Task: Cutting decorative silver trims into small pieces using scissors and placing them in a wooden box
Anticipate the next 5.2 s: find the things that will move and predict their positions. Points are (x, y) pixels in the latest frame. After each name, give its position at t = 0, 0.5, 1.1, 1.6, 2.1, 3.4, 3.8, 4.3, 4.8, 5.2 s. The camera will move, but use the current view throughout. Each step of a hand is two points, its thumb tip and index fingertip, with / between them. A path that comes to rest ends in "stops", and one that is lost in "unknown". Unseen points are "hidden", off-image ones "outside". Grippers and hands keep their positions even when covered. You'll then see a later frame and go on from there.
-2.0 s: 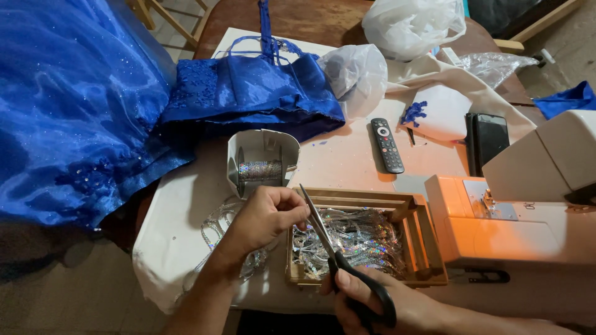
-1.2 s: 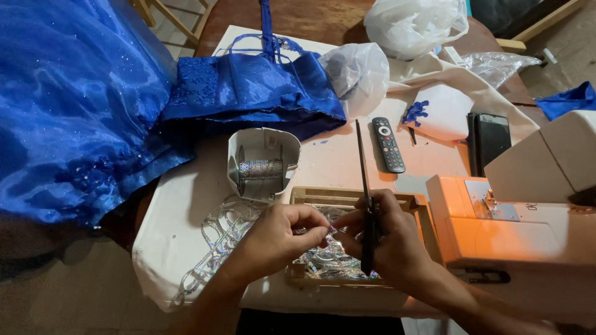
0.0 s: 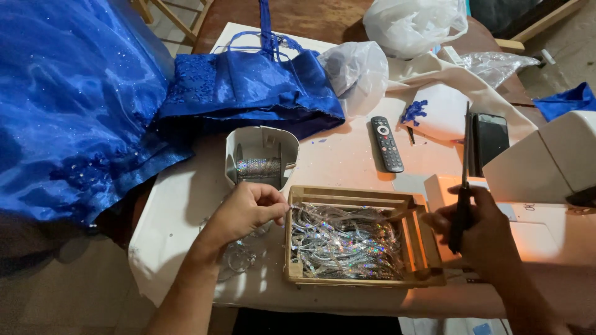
black-handled scissors: (465, 184) (354, 274) (341, 258) (380, 213) (396, 196) (357, 282) (340, 260) (342, 265) (363, 246) (369, 210)
long silver sequin trim strand: (300, 208) (311, 211) (308, 220) (324, 238) (341, 218) (307, 210) (308, 223) (310, 225) (308, 225) (333, 237)
left hand: (289, 208)/(287, 212) (309, 214)/(308, 219) (312, 214)/(312, 217) (324, 239)/(326, 237) (320, 229)/(322, 231) (305, 213)/(304, 219) (312, 217)/(310, 224) (312, 217)/(309, 223) (310, 219)/(308, 222) (326, 238)/(331, 241)
right hand: (436, 226)/(452, 197) (366, 284)/(344, 318) (348, 280)/(334, 298) (344, 252)/(367, 221) (374, 219)/(387, 203) (383, 303)/(353, 326) (349, 280)/(334, 299) (348, 288)/(339, 302) (356, 306)/(352, 273) (338, 242)/(361, 215)

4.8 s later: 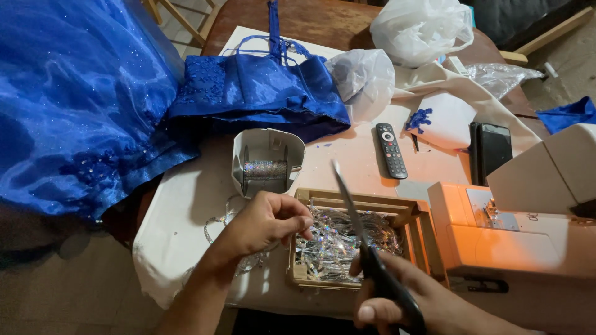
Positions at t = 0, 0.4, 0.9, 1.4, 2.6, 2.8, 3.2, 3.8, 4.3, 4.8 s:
black-handled scissors: (366, 249) (373, 214) (466, 187) (486, 189) (465, 189) (466, 188) (463, 187) (357, 289) (337, 256) (339, 259)
long silver sequin trim strand: (312, 228) (337, 240) (357, 216) (352, 220) (356, 211) (356, 210) (355, 210) (308, 214) (312, 220) (308, 220)
left hand: (314, 221)/(312, 225) (329, 241)/(335, 244) (299, 221)/(294, 226) (269, 224)/(267, 226) (282, 210)/(284, 207) (285, 209)/(287, 205) (288, 204)/(287, 206) (305, 213)/(303, 218) stops
right hand: (358, 309)/(354, 277) (341, 245)/(364, 219) (450, 227)/(459, 197) (454, 222)/(473, 198) (434, 220)/(456, 200) (434, 218)/(456, 200) (434, 219)/(455, 200) (390, 298)/outside (355, 259)/(320, 295) (353, 269)/(329, 298)

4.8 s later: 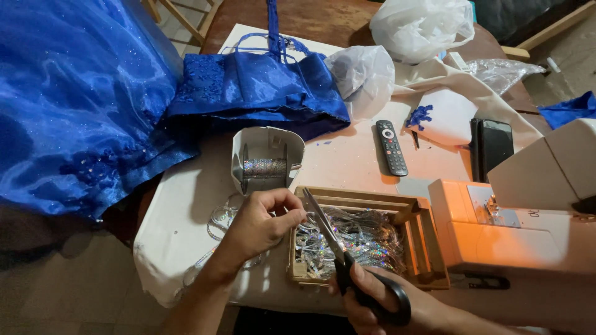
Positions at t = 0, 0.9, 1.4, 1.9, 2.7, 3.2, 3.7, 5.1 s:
black-handled scissors: (340, 256) (447, 189) (470, 186) (373, 282) (339, 253) (376, 195) (417, 188) (337, 248)
long silver sequin trim strand: (308, 217) (353, 211) (358, 206) (308, 207) (307, 215) (332, 227) (353, 212) (313, 213)
left hand: (305, 214)/(302, 219) (314, 213)/(313, 218) (291, 201)/(291, 206) (302, 205)/(300, 214) (307, 208)/(304, 217) (330, 231)/(330, 240) (319, 216)/(321, 221) (309, 212)/(309, 218)
right hand: (353, 266)/(330, 295) (405, 216)/(433, 192) (435, 218)/(460, 198) (412, 310)/(365, 328) (345, 270)/(330, 286) (340, 235)/(362, 208) (388, 222)/(408, 192) (354, 255)/(325, 285)

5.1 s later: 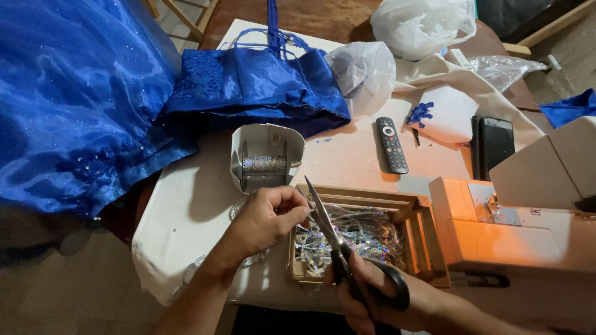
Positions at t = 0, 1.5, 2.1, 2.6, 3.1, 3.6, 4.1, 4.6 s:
black-handled scissors: (337, 248) (372, 203) (379, 192) (441, 185) (461, 179) (406, 242) (344, 250) (340, 255)
long silver sequin trim strand: (313, 212) (334, 227) (340, 224) (353, 207) (358, 205) (304, 205) (318, 215) (314, 218)
left hand: (308, 211)/(309, 217) (327, 233)/(327, 238) (336, 228)/(333, 234) (309, 207)/(309, 210) (291, 203)/(293, 207) (299, 203)/(298, 209) (315, 212)/(315, 218) (314, 212)/(314, 218)
right hand: (354, 255)/(325, 284) (341, 236)/(363, 210) (345, 233)/(366, 203) (413, 218)/(431, 193) (433, 214)/(453, 191) (448, 291)/(383, 276) (358, 265)/(334, 287) (347, 274)/(333, 294)

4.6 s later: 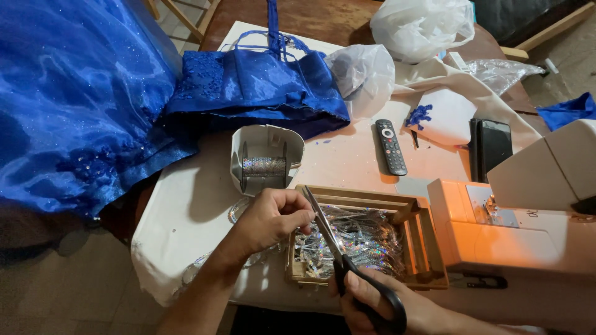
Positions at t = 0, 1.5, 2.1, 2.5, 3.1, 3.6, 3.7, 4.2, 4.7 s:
black-handled scissors: (339, 259) (459, 183) (363, 276) (342, 252) (345, 258) (371, 207) (370, 207) (456, 181) (447, 189)
long silver sequin trim strand: (313, 221) (356, 207) (312, 210) (318, 220) (313, 220) (335, 235) (337, 235) (357, 208) (304, 208)
left hand: (312, 215)/(313, 221) (292, 204)/(290, 210) (309, 210)/(308, 216) (318, 217)/(316, 223) (315, 216)/(313, 221) (330, 241)/(330, 245) (330, 242)/(332, 245) (295, 208)/(294, 212) (297, 208)/(295, 214)
right hand: (346, 277)/(331, 298) (436, 219)/(454, 193) (398, 302)/(353, 319) (354, 270)/(330, 290) (352, 285)/(335, 295) (340, 243)/(362, 214) (344, 240)/(362, 211) (428, 217)/(450, 189) (416, 227)/(442, 201)

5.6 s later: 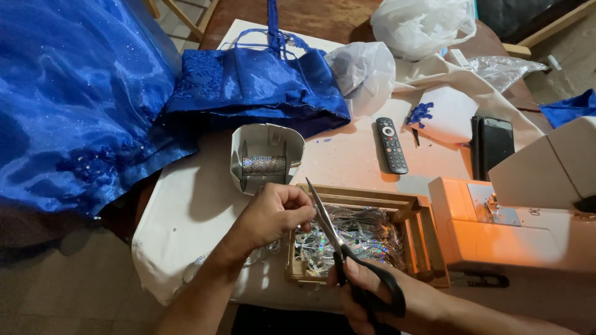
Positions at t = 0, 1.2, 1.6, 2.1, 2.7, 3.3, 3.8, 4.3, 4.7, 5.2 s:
black-handled scissors: (339, 249) (372, 191) (457, 179) (458, 181) (363, 281) (339, 249) (376, 217) (372, 192) (465, 179) (462, 181)
long silver sequin trim strand: (316, 216) (339, 225) (358, 207) (356, 205) (310, 206) (315, 214) (315, 225) (339, 222) (359, 208) (353, 209)
left hand: (314, 213)/(312, 220) (337, 230)/(331, 238) (297, 206)/(297, 211) (289, 204)/(288, 209) (308, 206)/(307, 211) (315, 209)/(314, 215) (317, 221)/(315, 225) (333, 228)/(332, 233) (295, 206)/(293, 210) (291, 207)/(288, 209)
right hand: (347, 265)/(330, 288) (350, 230)/(363, 200) (435, 217)/(451, 189) (430, 217)/(453, 188) (396, 307)/(361, 323) (344, 269)/(331, 285) (341, 266)/(360, 229) (346, 233)/(363, 203) (429, 215)/(455, 191) (435, 217)/(455, 194)

